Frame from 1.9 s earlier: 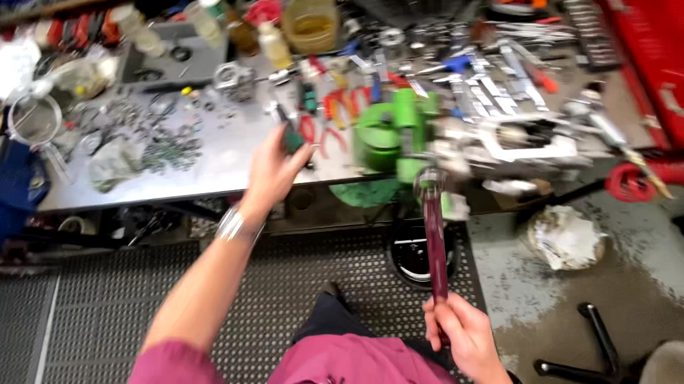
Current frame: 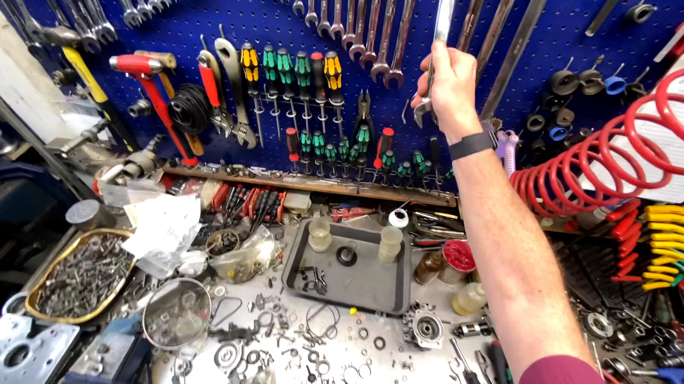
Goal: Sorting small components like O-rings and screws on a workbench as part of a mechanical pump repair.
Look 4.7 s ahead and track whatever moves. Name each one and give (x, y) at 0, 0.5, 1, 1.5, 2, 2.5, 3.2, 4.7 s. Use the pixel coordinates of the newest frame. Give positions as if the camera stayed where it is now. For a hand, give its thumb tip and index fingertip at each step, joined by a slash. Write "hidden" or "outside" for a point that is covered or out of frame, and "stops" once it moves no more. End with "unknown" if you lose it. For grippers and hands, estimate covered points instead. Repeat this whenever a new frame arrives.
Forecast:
large steel combination wrench: (438, 43) (422, 51) hidden hidden hidden hidden hidden hidden
right hand: (438, 40)/(421, 69) (426, 43)/(404, 72) outside outside outside outside outside outside

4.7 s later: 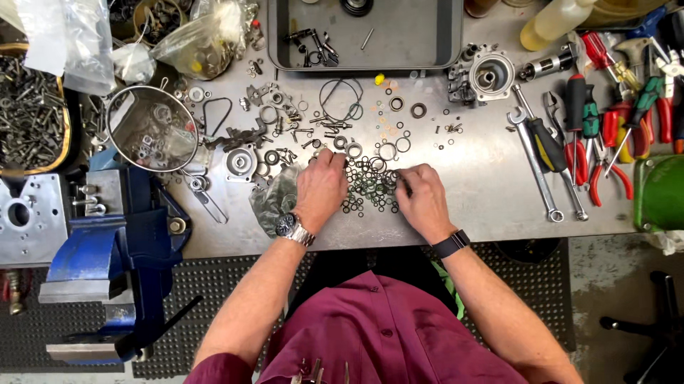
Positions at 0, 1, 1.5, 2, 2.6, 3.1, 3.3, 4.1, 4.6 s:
small clear plastic O-ring bag: (275, 199) (275, 199) (279, 194) (275, 194) (266, 204) (297, 200) stops
first handful of black and green O-rings: (371, 181) (366, 188) (354, 187) (353, 185) (347, 139) (295, 193) (294, 204) (287, 188) (272, 201)
left hand: (341, 178)/(342, 164) (355, 193)/(353, 172) (308, 217)/(298, 202) (303, 206)/(287, 194) (302, 192)/(285, 179) (270, 200)/(270, 194) (266, 202)/(267, 197) (269, 211)/(265, 201) (261, 210)/(260, 198)
right hand: (400, 184)/(398, 175) (370, 186)/(374, 169) (336, 207)/(339, 170) (338, 191)/(344, 183) (325, 140)/(334, 149) (273, 186)/(288, 194) (266, 210)/(287, 211) (265, 189)/(272, 188) (250, 193)/(263, 207)

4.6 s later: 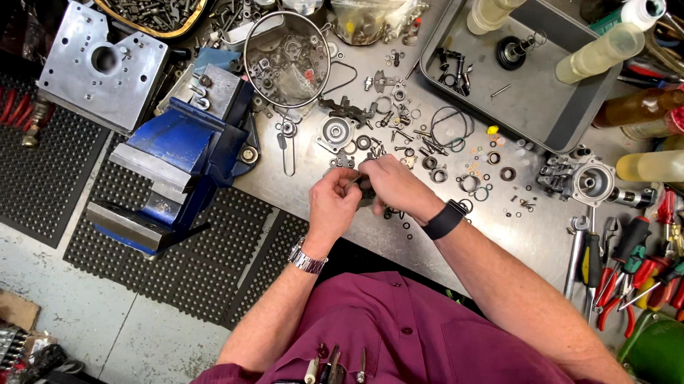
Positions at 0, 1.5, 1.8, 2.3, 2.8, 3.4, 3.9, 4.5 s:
small clear plastic O-ring bag: (364, 190) (352, 194) (343, 194) (345, 195) (358, 196) (359, 195) (360, 191) (358, 190)
second handful of black and green O-rings: hidden (420, 203) (407, 195) (405, 203) (410, 192) (393, 189) (370, 191) hidden
left hand: (354, 187)/(357, 176) (338, 187)/(339, 182) (327, 188)/(329, 182) (329, 188)/(332, 183) (349, 185)/(350, 183) (358, 181)/(359, 180) (355, 179)/(355, 178) (352, 179)/(353, 177)
right hand: (363, 170)/(359, 186) (399, 217)/(448, 191) (386, 196)/(409, 174) (395, 194)/(406, 198) (404, 176)/(413, 192) (432, 162)/(397, 174) (401, 166)/(378, 181) (411, 173)/(369, 173)

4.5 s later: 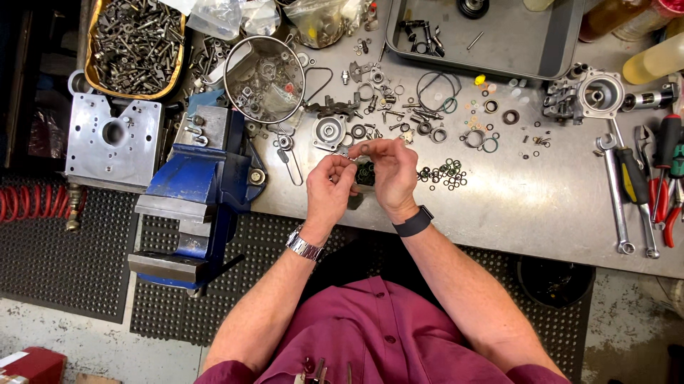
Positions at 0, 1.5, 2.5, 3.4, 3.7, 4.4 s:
small clear plastic O-ring bag: (362, 177) (358, 176) (368, 180) (350, 175) (347, 168) (360, 166)
third handful of black and green O-rings: (445, 174) (411, 175) (380, 172) hidden hidden hidden
small bunch of black O-rings: hidden hidden (436, 177) (436, 177) (436, 177) (410, 180)
left hand: (352, 167)/(352, 165) (340, 170)/(339, 168) (355, 170)/(356, 168) (332, 169)/(331, 167) (337, 169)/(326, 162) (338, 156)/(339, 152)
right hand: (401, 139)/(363, 152) (388, 171)/(402, 173) (404, 131)/(390, 155) (369, 170)/(371, 179) (360, 161)/(369, 170) (425, 167)/(410, 161)

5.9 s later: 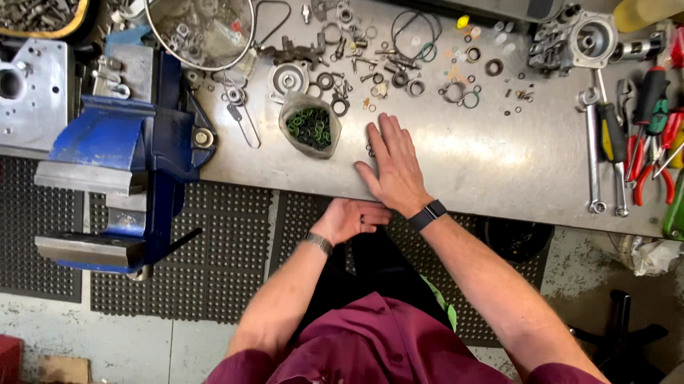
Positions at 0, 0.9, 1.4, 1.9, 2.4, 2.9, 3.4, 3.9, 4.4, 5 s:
small clear plastic O-ring bag: (309, 126) (309, 126) (309, 126) (309, 126) (309, 126) (320, 133) (319, 132) (309, 130) (343, 148) (343, 148)
small bunch of black O-rings: (374, 149) hidden hidden hidden (294, 215) (297, 125) (306, 137) hidden hidden hidden
left hand: (361, 195)/(387, 206) (346, 188)/(363, 203) (336, 194)/(348, 205) (332, 191)/(340, 199) (304, 187)/(310, 205) (299, 93)/(313, 102) (303, 83)/(312, 98) (284, 135)/(283, 118) (305, 177)/(286, 104) (296, 152)/(340, 117)
right hand: (357, 164)/(370, 125) (328, 195)/(342, 165) (314, 227)/(324, 194) (301, 252)/(316, 211) (326, 139)/(356, 113) (334, 132)/(332, 134) (385, 121)/(385, 110) (375, 114)/(376, 112) (457, 239)/(455, 243) (459, 262)/(473, 285)

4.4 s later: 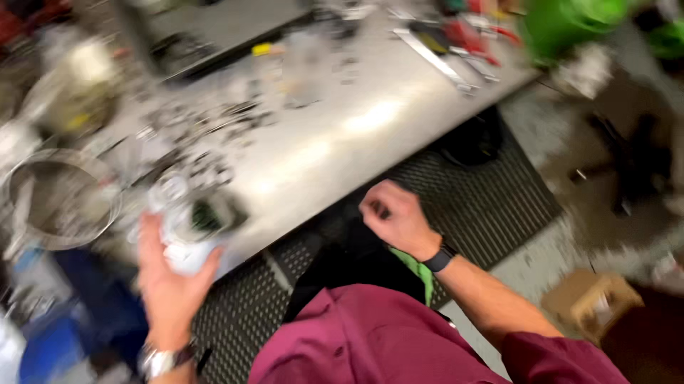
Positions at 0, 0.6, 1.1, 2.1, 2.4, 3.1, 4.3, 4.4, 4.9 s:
small clear plastic O-ring bag: (207, 215) (207, 215) (183, 197) (93, 108) (77, 104) stops
small metal pin: hidden hidden (239, 110) (239, 110) (239, 110) (204, 115) hidden hidden outside
left hand: (217, 253)/(152, 218) (203, 239)/(211, 190) (153, 190)/(159, 204) (43, 90)/(41, 88) (140, 167)/(136, 161) (171, 159)/(157, 154) (181, 152)/(179, 150) (176, 157)/(174, 155) (188, 170)/(183, 166)
right hand: (365, 204)/(365, 208) (408, 210)/(431, 218) (386, 207)/(391, 193) (395, 206)/(402, 205) (395, 205)/(402, 209) (212, 122)/(204, 115) unknown

